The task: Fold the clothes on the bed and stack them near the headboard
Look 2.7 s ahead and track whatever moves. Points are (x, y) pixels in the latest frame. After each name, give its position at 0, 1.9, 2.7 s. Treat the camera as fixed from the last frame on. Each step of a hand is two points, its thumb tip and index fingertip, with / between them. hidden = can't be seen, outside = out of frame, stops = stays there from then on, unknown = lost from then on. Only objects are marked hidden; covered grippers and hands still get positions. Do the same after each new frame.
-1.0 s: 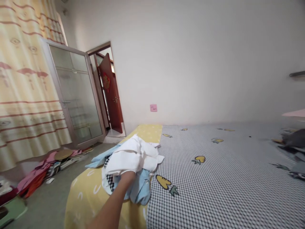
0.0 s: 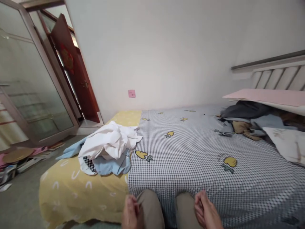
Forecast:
right hand: (200, 191)/(195, 204) (183, 157)/(182, 170) (183, 157)/(182, 169)

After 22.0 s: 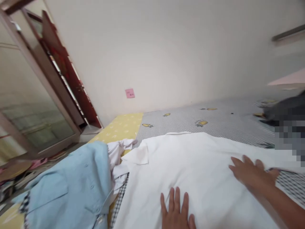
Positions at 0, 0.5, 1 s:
left hand: (188, 210)/(186, 193) (166, 187)/(170, 175) (132, 152)/(133, 146)

